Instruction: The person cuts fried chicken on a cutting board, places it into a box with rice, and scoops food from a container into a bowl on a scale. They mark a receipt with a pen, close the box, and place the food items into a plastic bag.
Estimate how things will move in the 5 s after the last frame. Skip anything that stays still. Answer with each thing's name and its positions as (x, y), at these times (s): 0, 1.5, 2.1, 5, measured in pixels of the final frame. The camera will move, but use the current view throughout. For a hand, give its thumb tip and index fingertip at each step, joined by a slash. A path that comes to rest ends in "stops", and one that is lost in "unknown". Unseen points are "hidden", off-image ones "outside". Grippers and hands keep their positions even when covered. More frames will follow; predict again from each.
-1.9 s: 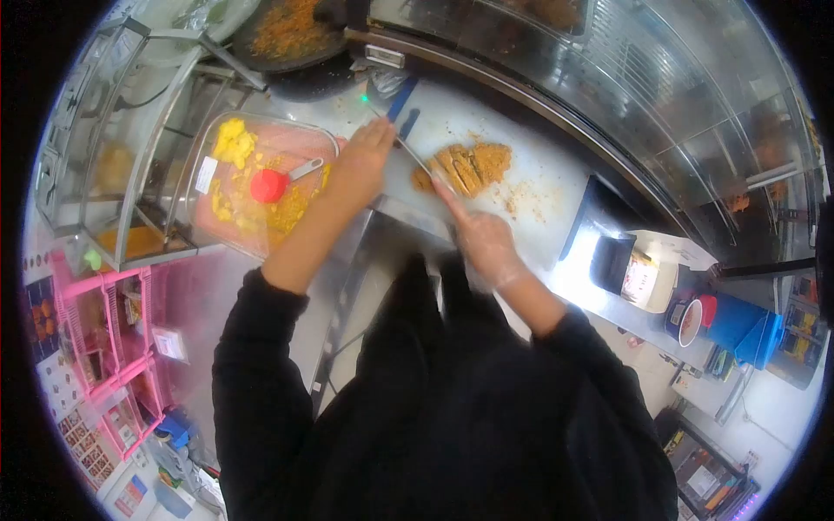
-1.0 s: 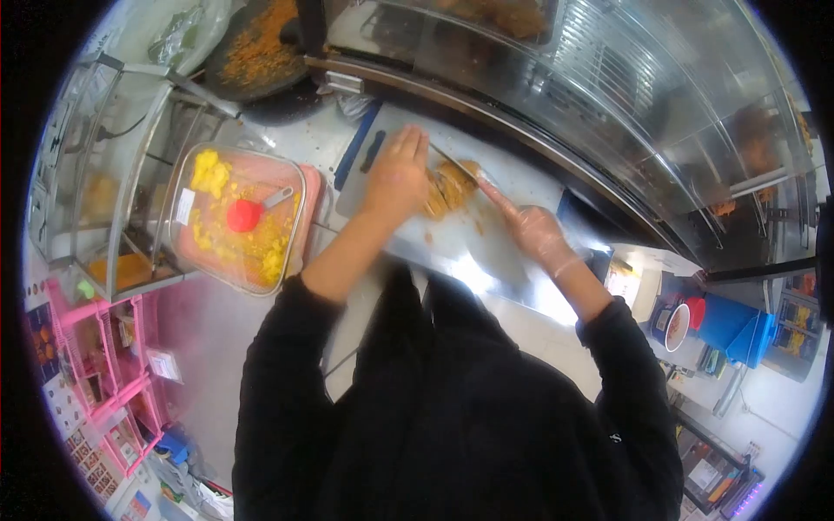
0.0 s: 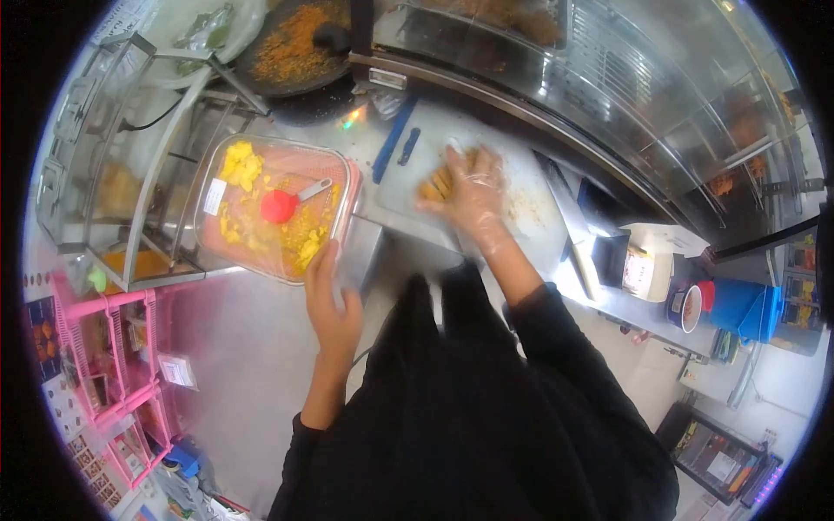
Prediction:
sliced fried chicken cutlet: (450, 180) (663, 271) (672, 279) (672, 279)
left hand: (342, 291)/(334, 245) (646, 275)/(660, 261) (496, 184)/(495, 185) unknown
right hand: (423, 198)/(453, 153) (662, 265)/(667, 255) (532, 262)/(530, 227) unknown

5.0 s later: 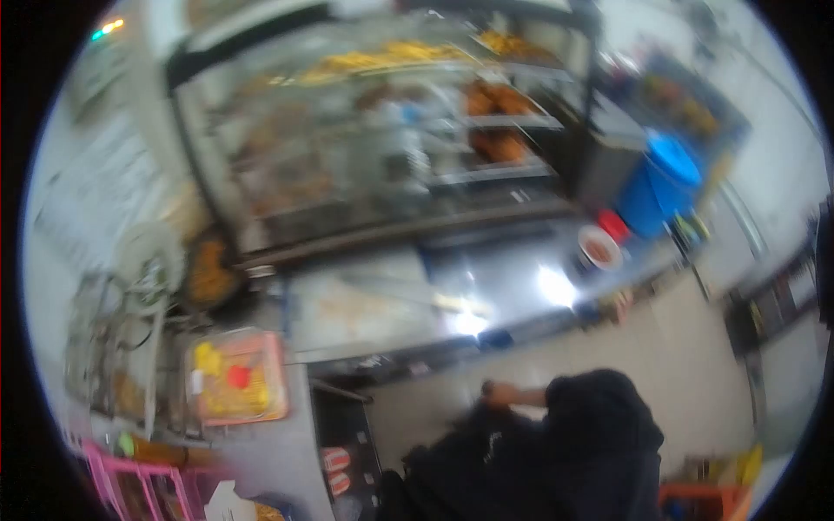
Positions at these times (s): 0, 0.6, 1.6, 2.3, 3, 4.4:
white divided plastic bowl: hidden hidden (403, 325) (407, 316) (412, 310) (637, 274)

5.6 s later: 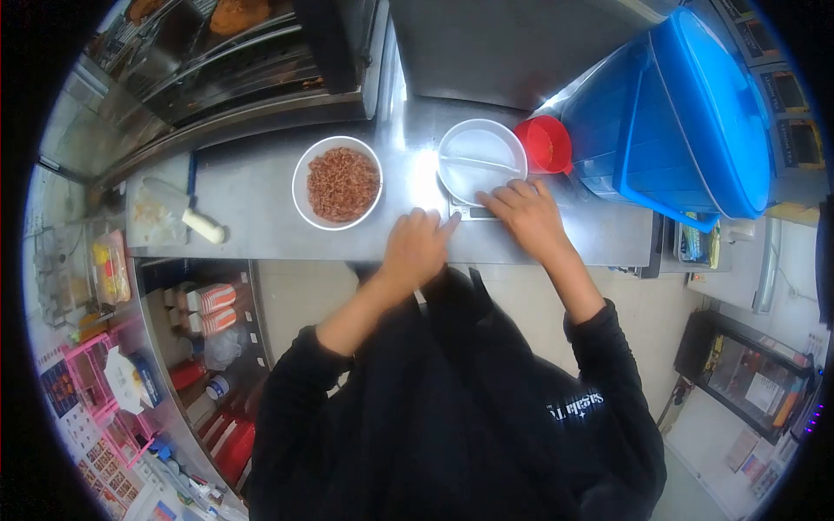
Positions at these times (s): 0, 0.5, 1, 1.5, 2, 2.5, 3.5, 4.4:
white divided plastic bowl: (481, 162) (451, 157) stops
stainless steel food pan: (161, 47) (161, 47) (161, 47) (161, 47) (158, 54) (149, 86) (221, 209) (221, 204)
stainless steel pan lid: hidden hidden hidden (133, 56) (135, 53) (124, 86) (215, 204) (179, 200)
left hand: (439, 244)/(457, 217) (413, 239)/(430, 213) (145, 177)/(131, 161) (133, 120)/(90, 124) (102, 102)/(116, 83) (92, 146)/(101, 129) (191, 253)/(199, 243) (202, 262)/(205, 237)
right hand: (504, 209)/(487, 193) (505, 208)/(498, 191) (178, 128)/(176, 122) (151, 43)/(160, 42) (143, 52)/(156, 42) (128, 103)/(148, 79) (195, 207)/(195, 195) (216, 233)/(222, 232)

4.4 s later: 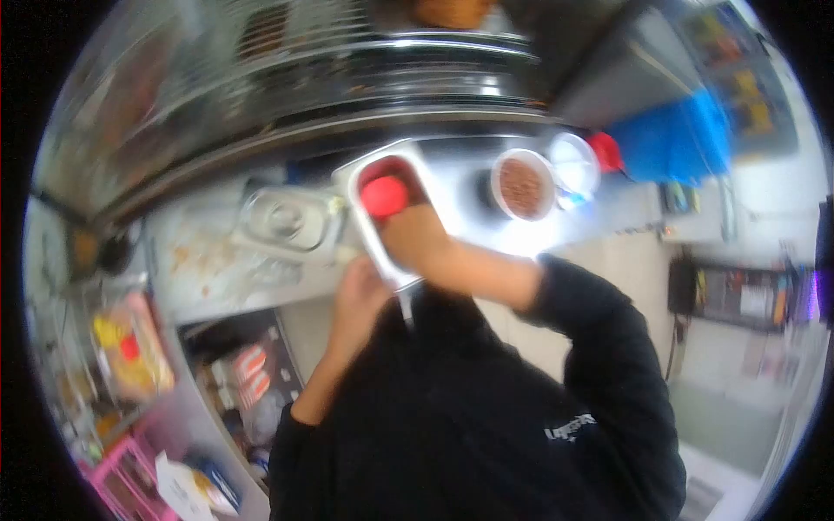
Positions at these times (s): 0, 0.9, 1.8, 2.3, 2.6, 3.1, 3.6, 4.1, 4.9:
stainless steel food pan: (391, 212) (453, 225) (458, 222) stops
red measuring scoop with metal handle: (383, 197) (447, 239) (461, 233) (477, 214) (463, 229) (478, 204) (586, 146) (580, 159) (592, 152)
left hand: (392, 281)/(380, 252) (458, 287)/(424, 248) (463, 286)/(426, 247) (464, 282)/(431, 242) (467, 281)/(432, 241) (467, 281)/(431, 242) (483, 264)/(460, 243) (553, 153)/(553, 139) (563, 149)/(560, 130)
right hand: (400, 244)/(401, 243) (487, 260)/(484, 256) (506, 235)/(501, 236) (531, 231)/(523, 229) (516, 246)/(509, 242) (537, 215)/(525, 217) (634, 166)/(624, 167) (619, 173)/(616, 172) (631, 169)/(626, 171)

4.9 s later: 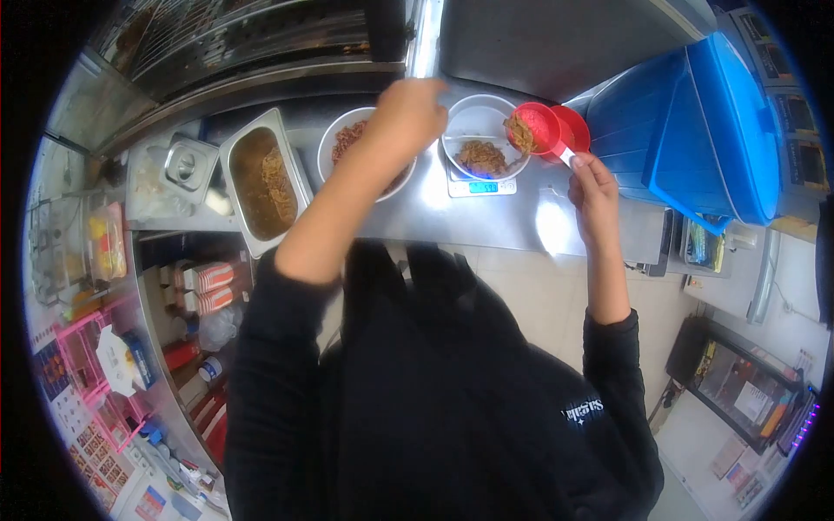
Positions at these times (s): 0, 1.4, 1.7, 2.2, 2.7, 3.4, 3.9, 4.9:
stainless steel food pan: (265, 182) (265, 182) (265, 182) (265, 182) (265, 182) (265, 182) (265, 182) (214, 180)
red measuring scoop with metal handle: (534, 129) (480, 156) (476, 154) (506, 156) (556, 131) (275, 181) (280, 182) hidden
left hand: (432, 108)/(439, 84) (434, 126)/(446, 114) (436, 126)/(448, 112) (435, 123)/(446, 111) (301, 155)/(305, 124) (182, 202)/(176, 204) (172, 248)/(167, 247) (179, 240)/(183, 207)
right hand: (576, 159)/(568, 161) (528, 197)/(519, 185) (521, 194)/(516, 183) (548, 194)/(544, 183) (592, 171)/(586, 173) (259, 215)/(252, 200) (174, 176)/(174, 168) (220, 183)/(234, 152)

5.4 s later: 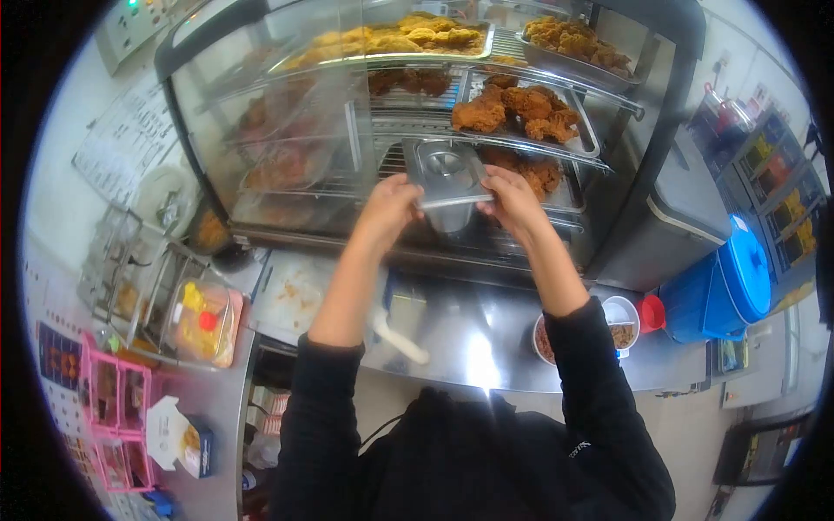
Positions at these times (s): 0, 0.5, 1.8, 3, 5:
white paper bowl of red rice: (547, 340) (547, 340) (547, 340) (504, 386) (168, 442)
white divided plastic bowl: (619, 323) (619, 323) (626, 320) (497, 387) (166, 440)
stainless steel food pan: (447, 195) (434, 174) hidden hidden hidden
sliding glass warmer door: (284, 130) (313, 122) (563, 214) hidden hidden
left hand: (422, 187)/(420, 180) (386, 164)/(365, 136) (579, 277)/(572, 241) (474, 394)/(466, 381) unknown
right hand: (484, 178)/(473, 171) (470, 165)/(470, 162) (633, 322)/(630, 321) (533, 349)/(530, 354) unknown

